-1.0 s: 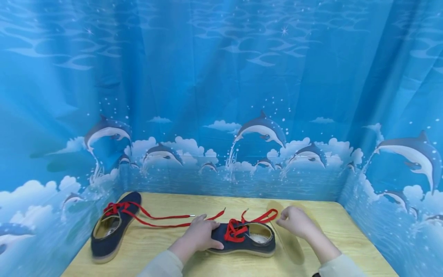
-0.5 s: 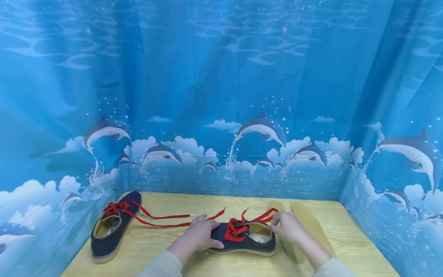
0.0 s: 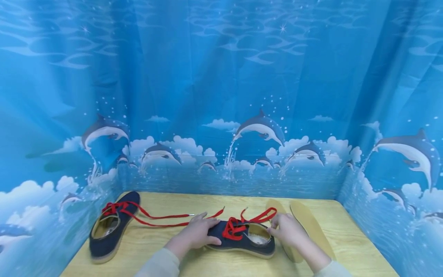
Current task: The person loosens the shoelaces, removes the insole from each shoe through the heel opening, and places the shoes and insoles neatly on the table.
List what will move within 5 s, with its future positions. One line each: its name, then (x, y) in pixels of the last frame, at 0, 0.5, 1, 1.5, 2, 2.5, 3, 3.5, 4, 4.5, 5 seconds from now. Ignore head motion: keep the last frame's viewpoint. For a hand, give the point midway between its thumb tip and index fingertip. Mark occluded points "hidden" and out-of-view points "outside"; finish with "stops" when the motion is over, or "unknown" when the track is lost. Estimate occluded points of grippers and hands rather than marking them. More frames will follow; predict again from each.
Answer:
navy sneaker with red laces: (240, 238) (240, 238) (240, 238) (240, 238) (241, 240) (240, 239) (240, 240) (238, 240) (234, 238) (232, 236) (229, 236)
left hand: (221, 232) (221, 230) (219, 230) (217, 230) (219, 226) (219, 223) (216, 222) (217, 218) (218, 212) (220, 208) (220, 207)
right hand: (270, 232) (271, 236) (268, 230) (266, 233) (267, 241) (265, 240) (261, 237) (258, 243) (251, 247) (246, 245) (243, 244)

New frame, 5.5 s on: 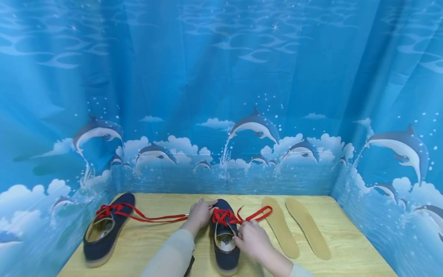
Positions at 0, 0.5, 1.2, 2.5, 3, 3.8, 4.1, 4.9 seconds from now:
navy sneaker with red laces: (224, 234) (225, 234) (225, 234) (223, 233) (217, 231) (211, 231) (206, 231) (187, 230)
left hand: (216, 206) (209, 203) (213, 206) (238, 226) (227, 228) (221, 228) (214, 228) (193, 227)
right hand: (237, 241) (243, 235) (251, 227) (271, 210) (278, 209) (285, 208) (287, 207) (290, 207)

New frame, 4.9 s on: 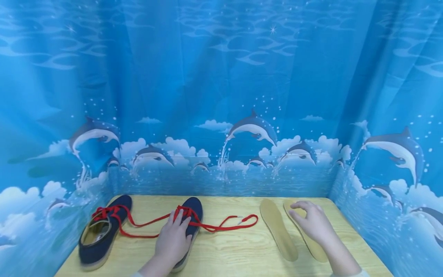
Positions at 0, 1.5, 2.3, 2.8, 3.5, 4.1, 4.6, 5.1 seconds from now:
navy sneaker with red laces: (184, 232) (143, 227) stops
left hand: (191, 229) (149, 222) (155, 220) (167, 222) (175, 220) (190, 217) (204, 218) unknown
right hand: (288, 209) (288, 208) (288, 209) (284, 212) (278, 214) (270, 212) (265, 210) unknown

